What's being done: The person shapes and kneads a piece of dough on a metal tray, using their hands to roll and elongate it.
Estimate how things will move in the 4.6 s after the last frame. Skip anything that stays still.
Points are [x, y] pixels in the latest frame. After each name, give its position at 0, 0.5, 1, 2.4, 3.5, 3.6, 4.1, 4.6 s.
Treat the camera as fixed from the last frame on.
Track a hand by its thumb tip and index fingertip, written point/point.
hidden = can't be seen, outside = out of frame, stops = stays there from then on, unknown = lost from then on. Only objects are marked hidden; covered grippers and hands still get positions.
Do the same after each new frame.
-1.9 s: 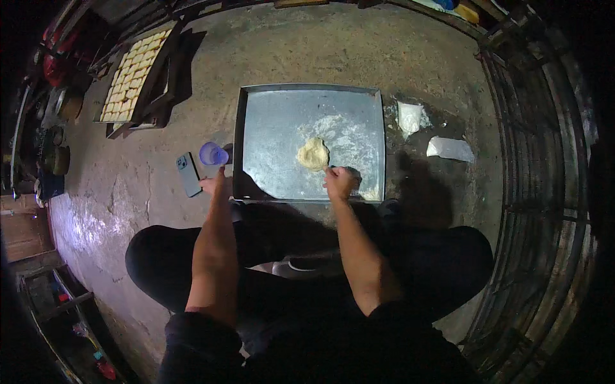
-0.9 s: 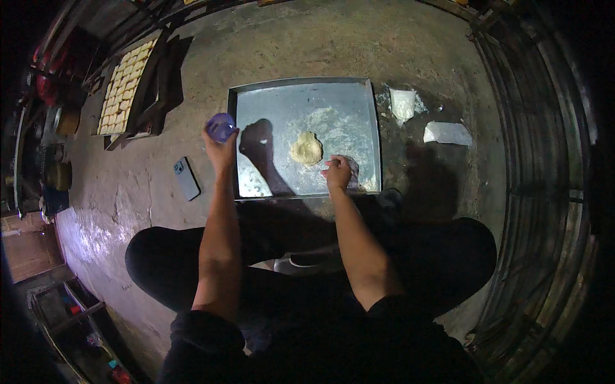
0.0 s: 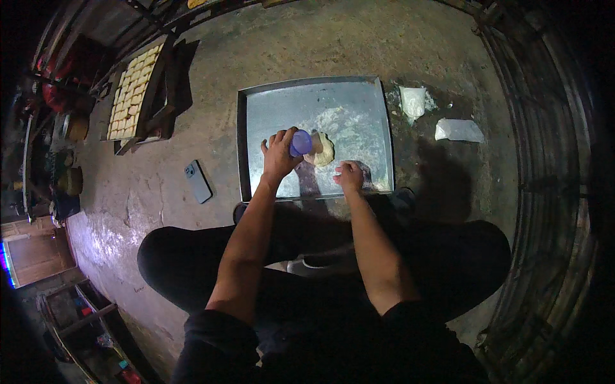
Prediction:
purple plastic cup: [301, 143] [305, 146] [306, 145] [305, 147] [198, 163] [207, 165] [213, 171] [213, 171]
left hand: [300, 158]/[296, 131] [302, 161]/[301, 132] [303, 162]/[303, 131] [303, 162]/[305, 132] [209, 155]/[188, 167] [221, 158]/[199, 170] [232, 174]/[212, 195] [312, 158]/[305, 157]
right hand: [344, 163]/[340, 163] [343, 165]/[339, 164] [342, 165]/[338, 165] [339, 165]/[336, 165] [326, 161]/[335, 159] [330, 157]/[338, 157] [329, 156]/[339, 158] [321, 158]/[330, 156]

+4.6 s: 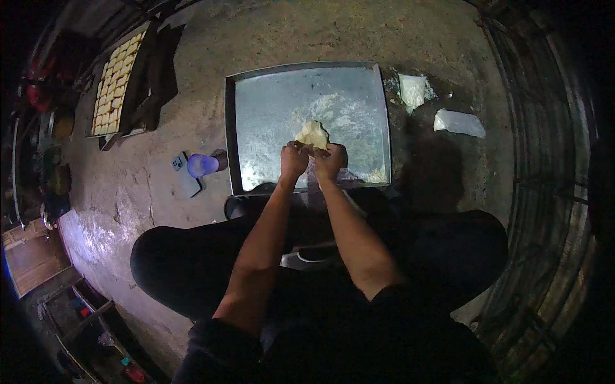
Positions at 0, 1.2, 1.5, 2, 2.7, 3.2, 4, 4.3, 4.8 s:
pale dough ball: [312, 136] [314, 134] [314, 136] [313, 139] [314, 139] [292, 121] [296, 122] [288, 126] [312, 120]
left hand: [306, 147]/[299, 146] [308, 149]/[304, 148] [310, 155]/[303, 148] [308, 153]/[296, 139] [318, 161]/[308, 143] [254, 111]/[265, 110] [275, 97]/[291, 85] [263, 94]/[280, 81] [296, 87]/[299, 76]
right hand: [316, 147]/[325, 144] [317, 154]/[317, 141] [319, 151]/[321, 136] [314, 155]/[323, 151] [316, 144]/[328, 137] [306, 122]/[306, 112] [301, 120]/[304, 103] [298, 115]/[293, 104] [363, 93]/[336, 81]

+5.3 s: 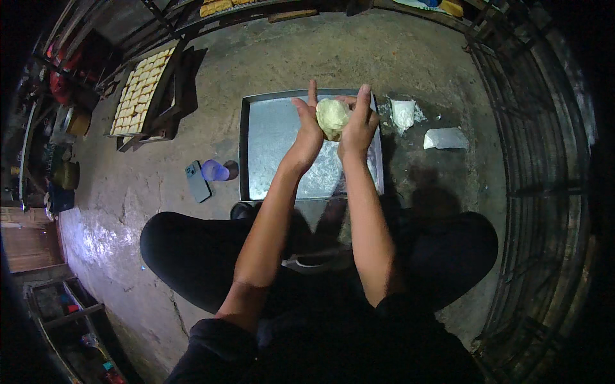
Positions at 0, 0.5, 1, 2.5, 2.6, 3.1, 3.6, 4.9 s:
pale dough ball: [332, 117] [312, 131] [316, 125] [323, 128] [318, 135] [311, 119] [325, 132] [298, 113]
left hand: [294, 98]/[314, 85] [284, 84]/[321, 86] [313, 99]/[327, 112] [311, 101]/[326, 115] [297, 97]/[317, 117] [293, 91]/[304, 90] [268, 107]/[301, 98] [287, 96]/[308, 84]
right hand: [368, 86]/[337, 101] [326, 96]/[314, 87] [324, 103]/[347, 81] [353, 94]/[337, 98] [357, 100]/[346, 101] [347, 105]/[323, 77] [366, 93]/[328, 126] [311, 98]/[320, 83]

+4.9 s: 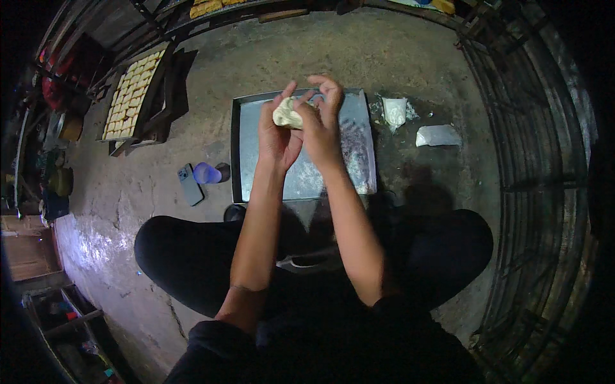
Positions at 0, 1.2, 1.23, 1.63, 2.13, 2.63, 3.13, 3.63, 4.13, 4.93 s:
pale dough ball: [289, 114] [330, 127] [324, 127] [285, 129] [298, 128] [300, 110] [324, 133] [306, 130] [258, 133] [282, 143]
left hand: [277, 97]/[299, 85] [310, 121]/[305, 93] [296, 116]/[299, 93] [259, 91]/[291, 79] [262, 98]/[291, 107] [256, 104]/[296, 87] [254, 87]/[298, 79] [269, 102]/[313, 107] [227, 107]/[254, 112] [248, 101]/[295, 90]
right hand: [302, 99]/[310, 83] [358, 93]/[340, 122] [352, 93]/[335, 123] [299, 99]/[292, 112] [341, 95]/[338, 69] [328, 98]/[295, 79] [342, 74]/[323, 119] [324, 86]/[342, 63] [256, 142]/[254, 105] [295, 99]/[299, 93]

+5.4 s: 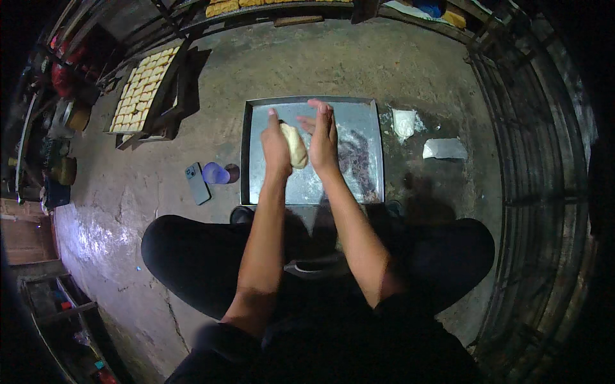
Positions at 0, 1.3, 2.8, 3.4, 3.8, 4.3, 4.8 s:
pale dough ball: [294, 145] [310, 136] [249, 130] [236, 133] [234, 138] [235, 143] [239, 150]
left hand: [271, 110]/[291, 130] [287, 112]/[320, 117] [218, 125]/[240, 106] [210, 132]/[225, 116] [210, 136]/[225, 120] [213, 138]/[230, 126] [217, 147]/[233, 138]
right hand: [324, 107]/[315, 102] [323, 105]/[334, 102] [369, 193]/[369, 191] [368, 201]/[370, 199] [319, 161]/[320, 162] [317, 154]/[318, 152] [301, 183]/[303, 164]

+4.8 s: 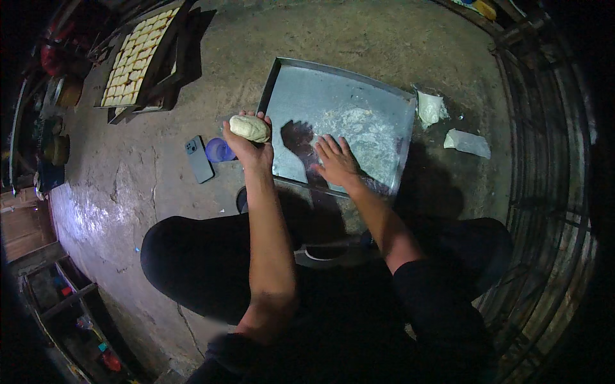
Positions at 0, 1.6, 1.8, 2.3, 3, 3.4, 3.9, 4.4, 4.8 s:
pale dough ball: [250, 128] [262, 136] [258, 138] [290, 137] [313, 146] [325, 123] [301, 165] [333, 132] [324, 129]
left hand: [223, 123]/[242, 113] [237, 128]/[255, 123] [235, 130]/[253, 125] [269, 119]/[288, 129] [310, 184]/[298, 174] [319, 194]/[303, 178] [320, 195]/[300, 176] [293, 133]/[296, 137] [280, 91]/[314, 87]
right hand: [314, 163]/[318, 141] [313, 157]/[319, 139] [311, 161]/[316, 146] [314, 123]/[310, 120] [308, 155]/[309, 136] [318, 126]/[325, 113] [303, 174]/[293, 156] [355, 117]/[336, 119] [357, 100]/[324, 109]

